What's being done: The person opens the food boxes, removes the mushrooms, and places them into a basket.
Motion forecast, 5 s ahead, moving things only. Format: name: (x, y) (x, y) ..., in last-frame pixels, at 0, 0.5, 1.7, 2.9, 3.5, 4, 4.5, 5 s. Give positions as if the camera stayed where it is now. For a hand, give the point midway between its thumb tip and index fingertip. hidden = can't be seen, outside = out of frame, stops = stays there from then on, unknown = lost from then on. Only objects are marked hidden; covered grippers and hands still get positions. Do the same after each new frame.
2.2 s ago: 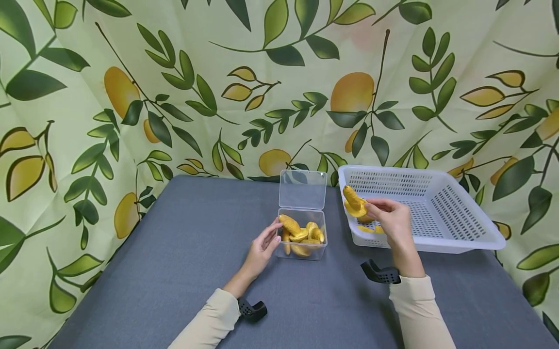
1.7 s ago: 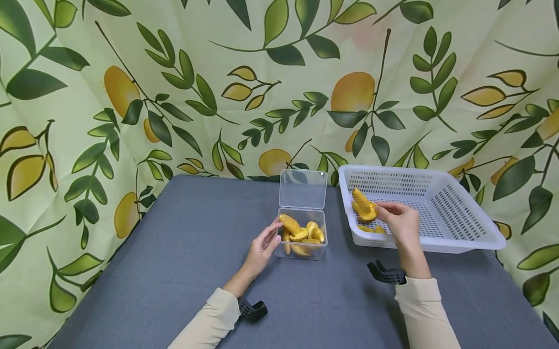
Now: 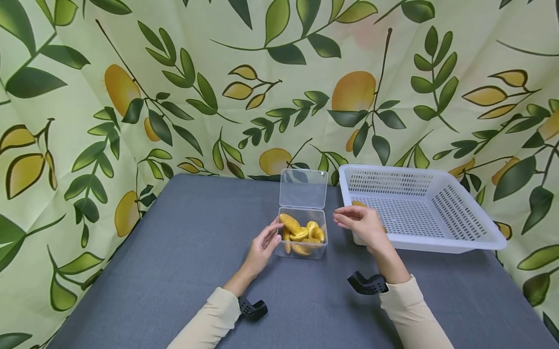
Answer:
yellow mushroom: (293, 227) (293, 227) (291, 225) (306, 214) (321, 209) (339, 204) (359, 203) (362, 207)
right hand: (339, 215) (313, 219) (294, 224) (309, 211) (325, 204) (344, 200) (362, 196) (372, 198)

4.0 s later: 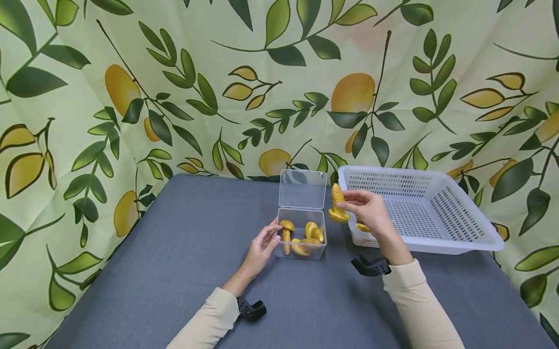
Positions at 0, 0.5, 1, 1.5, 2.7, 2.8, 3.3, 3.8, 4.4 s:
yellow mushroom: (338, 205) (358, 203) (361, 207) (360, 213) stops
right hand: (343, 200) (361, 197) (370, 199) (372, 201) (332, 216) (329, 217) (313, 219) (301, 221) (292, 222)

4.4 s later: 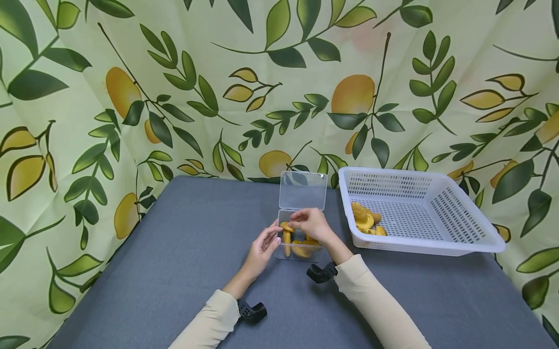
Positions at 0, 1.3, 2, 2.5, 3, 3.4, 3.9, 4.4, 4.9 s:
yellow mushroom: (286, 238) (287, 238) (286, 233) (287, 233) (286, 230) (289, 226) (293, 220) (304, 214) (320, 210)
right hand: (292, 223) (291, 229) (293, 226) (291, 225) (292, 222) (294, 219) (301, 211) (313, 205) (330, 202)

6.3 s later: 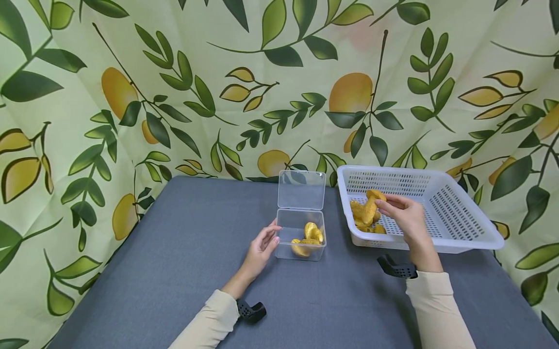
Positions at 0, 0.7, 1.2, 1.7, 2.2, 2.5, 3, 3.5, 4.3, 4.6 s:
yellow mushroom: (370, 207) (385, 220) (394, 225) stops
yellow mushroom: (303, 247) (303, 247) (303, 247) (303, 247) (303, 247) (303, 247) (303, 247) (303, 247) (299, 243) (297, 238)
right hand: (384, 198) (394, 204) (380, 207) (363, 212) (344, 216) (328, 221) (311, 228) (304, 237) (305, 240) (303, 235)

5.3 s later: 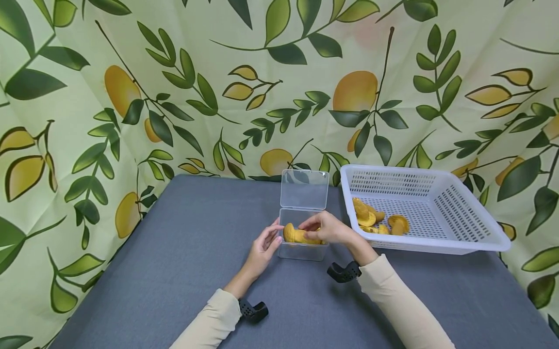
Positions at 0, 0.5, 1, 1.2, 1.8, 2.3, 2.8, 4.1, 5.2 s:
yellow mushroom: (299, 235) (298, 234) (300, 227) (304, 221) (332, 204) (372, 198) (398, 201) (393, 219) (393, 219)
right hand: (305, 234) (303, 238) (306, 229) (309, 224) (339, 206) (379, 200) (407, 202) (393, 204) (314, 222)

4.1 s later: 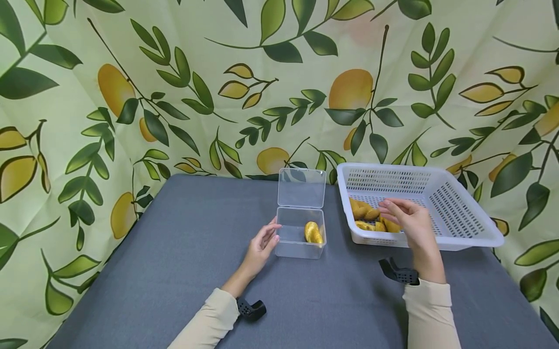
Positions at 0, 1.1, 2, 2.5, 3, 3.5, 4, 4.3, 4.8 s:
yellow mushroom: (314, 233) (314, 233) (303, 236) (302, 235) (297, 231) (296, 231) (295, 231) (295, 229) (300, 225)
right hand: (389, 202) (311, 220) (298, 220) (296, 224) (297, 233) (296, 229) (295, 227) (297, 224) (303, 220)

